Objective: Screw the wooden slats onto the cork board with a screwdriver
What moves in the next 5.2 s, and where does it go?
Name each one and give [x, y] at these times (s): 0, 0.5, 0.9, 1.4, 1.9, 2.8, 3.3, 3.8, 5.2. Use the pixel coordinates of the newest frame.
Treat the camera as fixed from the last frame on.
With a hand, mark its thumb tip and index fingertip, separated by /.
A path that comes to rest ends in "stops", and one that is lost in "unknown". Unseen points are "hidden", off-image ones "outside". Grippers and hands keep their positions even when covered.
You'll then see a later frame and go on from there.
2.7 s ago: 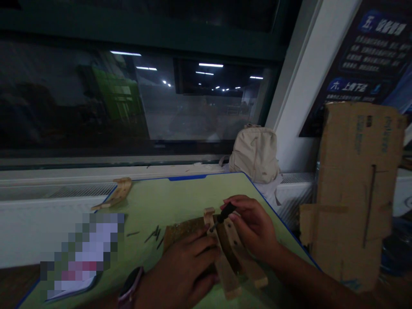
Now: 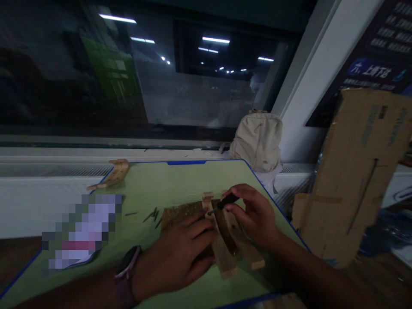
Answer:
left hand: [213, 256]/[225, 242] [214, 260]/[222, 242] [214, 261]/[223, 244] stops
right hand: [227, 208]/[230, 192] [220, 204]/[221, 187] [224, 198]/[227, 185] [223, 200]/[228, 192] [225, 201]/[230, 191] [218, 205]/[218, 194] [220, 203]/[221, 189] [222, 201]/[223, 190] [226, 202]/[225, 189]

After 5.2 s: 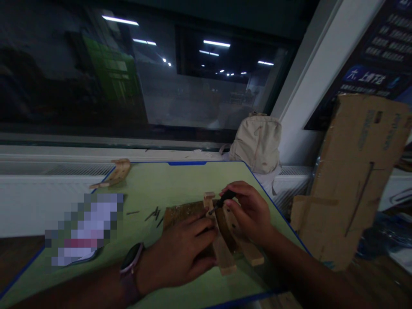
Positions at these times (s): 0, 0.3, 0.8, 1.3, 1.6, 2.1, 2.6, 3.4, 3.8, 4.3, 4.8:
right hand: [227, 201]/[226, 188] [228, 206]/[226, 191] [229, 205]/[225, 191] [231, 203]/[224, 191] [227, 207]/[229, 200] [224, 202]/[224, 187] [220, 202]/[218, 192] [224, 197]/[221, 185] [224, 200]/[216, 187] stops

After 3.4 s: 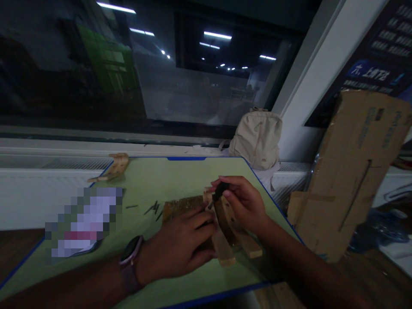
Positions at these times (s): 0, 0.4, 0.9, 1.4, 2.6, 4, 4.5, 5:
small black-handled screwdriver: [218, 192] [217, 192] [216, 192] [217, 194] [218, 194] [212, 192] [209, 188] [215, 189]
right hand: [224, 192]/[221, 180] [224, 195]/[217, 181] [223, 196]/[216, 180] [223, 197]/[218, 182] [227, 196]/[219, 184] [211, 196]/[203, 183] [203, 184]/[205, 182] [210, 190]/[214, 185]

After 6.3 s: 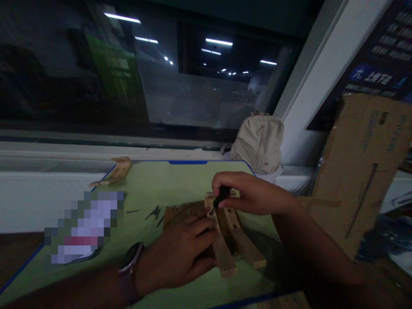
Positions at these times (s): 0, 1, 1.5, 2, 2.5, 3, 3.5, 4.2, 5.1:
right hand: [221, 205]/[218, 200] [214, 203]/[214, 198] [211, 196]/[205, 195] [205, 198]/[211, 189] [217, 195]/[206, 190] [210, 195]/[224, 196] [222, 206]/[218, 204] [213, 199]/[206, 198] [216, 197]/[210, 191]

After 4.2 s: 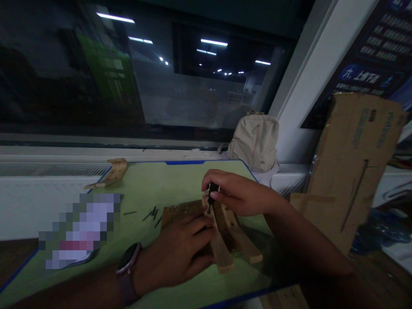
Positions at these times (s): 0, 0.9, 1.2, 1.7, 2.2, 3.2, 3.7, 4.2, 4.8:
right hand: [210, 197]/[203, 196] [213, 195]/[207, 189] [201, 191]/[215, 189] [208, 198]/[211, 190] [208, 199]/[211, 192] [206, 203]/[212, 197] [221, 201]/[215, 202] [203, 193]/[208, 189] [201, 195]/[211, 187]

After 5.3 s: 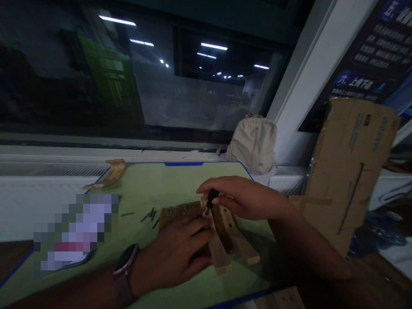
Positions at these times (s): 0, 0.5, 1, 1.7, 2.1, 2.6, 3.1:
right hand: [213, 200]/[197, 195] [196, 193]/[211, 190] [202, 204]/[198, 195] [204, 201]/[195, 189] [211, 191]/[205, 180] [209, 194]/[205, 189] [210, 191]/[209, 187]

